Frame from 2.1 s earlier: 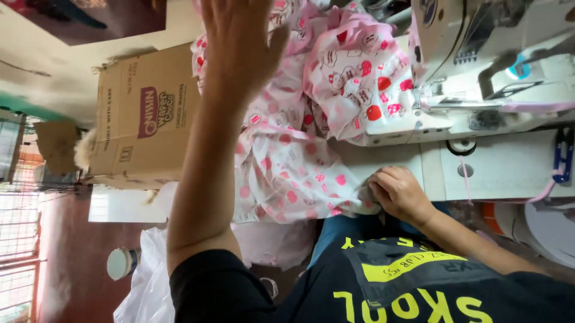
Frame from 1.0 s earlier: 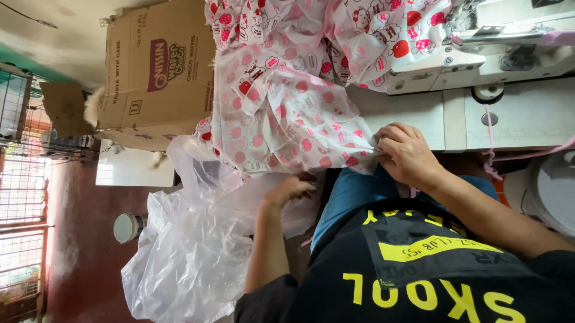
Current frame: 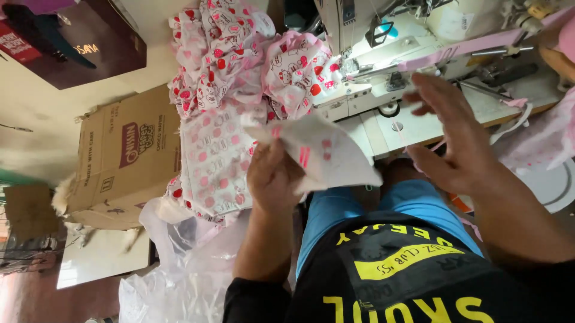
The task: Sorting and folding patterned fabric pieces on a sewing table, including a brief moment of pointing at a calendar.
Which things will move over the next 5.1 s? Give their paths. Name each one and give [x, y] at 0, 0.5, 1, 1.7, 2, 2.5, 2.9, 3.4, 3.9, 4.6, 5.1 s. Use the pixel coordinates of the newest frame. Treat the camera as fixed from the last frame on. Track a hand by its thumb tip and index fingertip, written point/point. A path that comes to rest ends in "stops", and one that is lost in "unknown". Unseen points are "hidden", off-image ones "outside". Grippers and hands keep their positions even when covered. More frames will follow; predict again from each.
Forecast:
pink strawberry-print fabric piece: [319, 154] [451, 151] [308, 151] [332, 157] [336, 155] [337, 154] [337, 147] [338, 126] [337, 115] [330, 113] [322, 123]
left hand: [284, 147]/[288, 154] [428, 192]/[439, 159] [259, 136]/[265, 148] [341, 109]/[346, 92] [346, 105]/[347, 89] [348, 108]/[347, 89] [345, 98]/[340, 77] [327, 83]/[320, 71] [316, 150]/[322, 144] [333, 103]/[335, 86] [331, 77]/[316, 60]
right hand: [411, 147]/[423, 91] [504, 160]/[458, 99] [354, 173]/[332, 166] [344, 123]/[342, 121] [345, 105]/[343, 89] [343, 125]/[339, 121] [348, 116]/[346, 116] [353, 117]/[353, 119] [361, 108]/[365, 116] [341, 107]/[340, 108] [346, 112]/[341, 119]

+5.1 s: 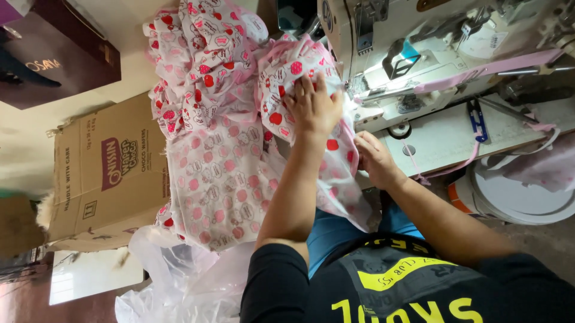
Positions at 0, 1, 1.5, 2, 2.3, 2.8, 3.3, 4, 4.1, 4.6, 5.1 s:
pink strawberry-print fabric piece: [328, 148] [320, 143] [319, 140] [285, 99] [259, 59] stops
pink strawberry-print fabric piece: [217, 184] [217, 184] [217, 184] [217, 184] [220, 178] [212, 180] [268, 211] [299, 177] [300, 175] [330, 184] [357, 170]
left hand: [338, 93]/[320, 73] [287, 194]/[292, 187] [295, 185]/[298, 176] [177, 106]/[175, 103] [280, 203]/[276, 193] [264, 221]/[263, 212] [231, 255]/[244, 252] [358, 141]/[355, 118] [363, 137]/[359, 114] [359, 120]/[362, 110] [350, 136]/[361, 126]
right hand: [356, 137]/[349, 143] [366, 142]/[365, 147] [367, 143]/[364, 144] [371, 143]/[366, 147] [357, 152]/[355, 154] [267, 210]/[259, 198] [344, 197]/[341, 194] [354, 152]/[348, 149] [358, 154]/[351, 151] [359, 131]/[357, 131] [367, 131]/[366, 136]

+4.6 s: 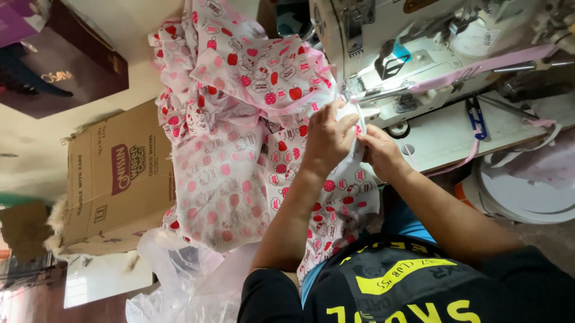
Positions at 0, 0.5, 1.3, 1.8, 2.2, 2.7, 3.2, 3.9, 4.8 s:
pink strawberry-print fabric piece: [328, 188] [353, 175] [330, 151] [331, 158] [326, 156] [329, 145] [330, 134] [317, 103] [290, 79]
left hand: [355, 126]/[357, 116] [347, 142]/[356, 132] [323, 140]/[333, 123] [342, 113]/[335, 95] [340, 110]/[342, 103] [349, 115]/[340, 98] [344, 152]/[347, 137] [325, 119]/[329, 109] [337, 93]/[312, 79]
right hand: [357, 136]/[355, 136] [364, 136]/[363, 141] [349, 136]/[348, 135] [355, 129]/[348, 130] [348, 153]/[347, 154] [350, 150]/[346, 150] [363, 133]/[364, 139] [343, 135]/[349, 129] [360, 144]/[358, 150]

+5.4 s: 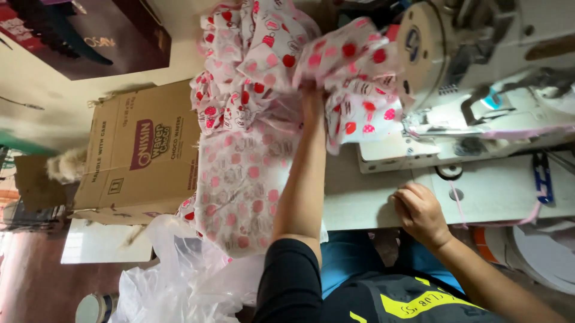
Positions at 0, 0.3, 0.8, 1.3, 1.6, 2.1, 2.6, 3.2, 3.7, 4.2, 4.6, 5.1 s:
pink strawberry-print fabric piece: [355, 81] [305, 65] [304, 103] stops
pink strawberry-print fabric piece: [243, 188] [243, 188] [243, 188] [239, 192] [260, 193] [350, 213] [332, 202] [368, 199] [386, 169] [370, 168] [366, 159] [362, 153]
left hand: [322, 83]/[324, 75] [242, 42]/[242, 26] [276, 194]/[272, 192] [277, 246]/[275, 232] [247, 238]/[249, 231] [362, 176]/[375, 165] [411, 172]/[409, 149] [411, 171]/[418, 154] [383, 235]/[401, 215] [384, 176]/[400, 160] [401, 165]/[401, 143] [392, 124]/[380, 104]
right hand: [392, 197]/[394, 197] [392, 195]/[395, 196] [389, 201]/[389, 203] [280, 229]/[277, 226] [338, 223]/[322, 220] [402, 151]/[399, 163] [402, 183]/[398, 192] [398, 187]/[396, 191] [423, 177]/[421, 179] [392, 181]/[389, 179] [405, 164]/[402, 168] [388, 173]/[385, 171]

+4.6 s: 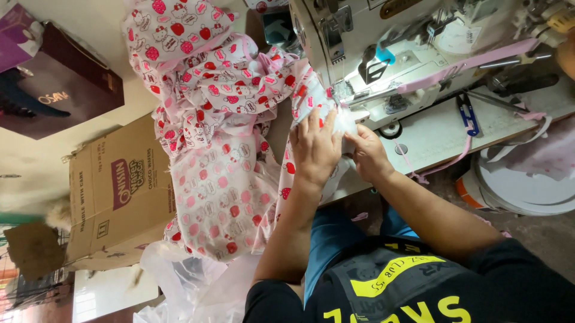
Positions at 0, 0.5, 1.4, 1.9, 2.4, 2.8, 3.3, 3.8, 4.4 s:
pink strawberry-print fabric piece: [314, 135] [313, 132] [307, 138] [316, 132] [326, 137] [324, 133] [330, 136] [322, 124] [298, 104]
left hand: [338, 130]/[333, 111] [326, 98]/[312, 84] [246, 155]/[242, 137] [351, 138]/[344, 118] [325, 99]/[316, 87] [326, 184]/[331, 171] [326, 180]/[337, 176] [337, 139]/[335, 123] [334, 123]/[321, 102]
right hand: [342, 129]/[341, 133] [332, 141]/[330, 140] [339, 141]/[333, 142] [341, 167]/[341, 169] [352, 149]/[351, 153] [356, 148]/[359, 150] [369, 145]/[366, 145] [346, 147]/[344, 146] [347, 134]/[345, 137]

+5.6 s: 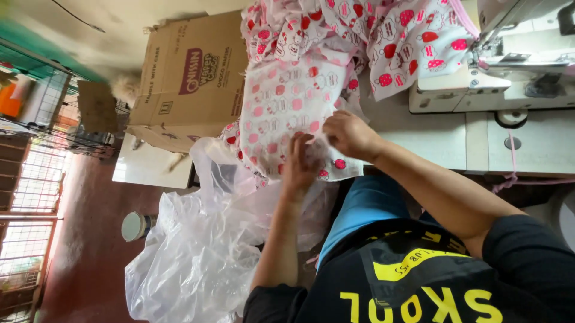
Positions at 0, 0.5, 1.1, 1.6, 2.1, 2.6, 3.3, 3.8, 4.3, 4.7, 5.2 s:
pink strawberry-print fabric piece: [292, 112] [422, 190] [395, 126] [429, 142] [455, 120] [448, 105] [447, 96] [439, 90] [464, 85] [461, 53] [451, 29]
left hand: [308, 157]/[311, 142] [370, 133]/[378, 125] [476, 104]/[481, 74] [480, 97]/[492, 82] [399, 121]/[411, 119] [474, 91]/[482, 71] [452, 48]/[454, 28] [475, 85]/[476, 52] [428, 142]/[434, 138] [450, 66]/[461, 59] [474, 76]/[474, 48]
right hand: [333, 135]/[326, 130] [528, 96]/[517, 97] [455, 123]/[445, 122] [457, 124]/[451, 123] [495, 103]/[489, 109] [470, 102]/[468, 103] [460, 103]/[457, 104] [456, 116]/[452, 114] [481, 103]/[474, 109] [463, 100]/[462, 103] [471, 94]/[468, 102]

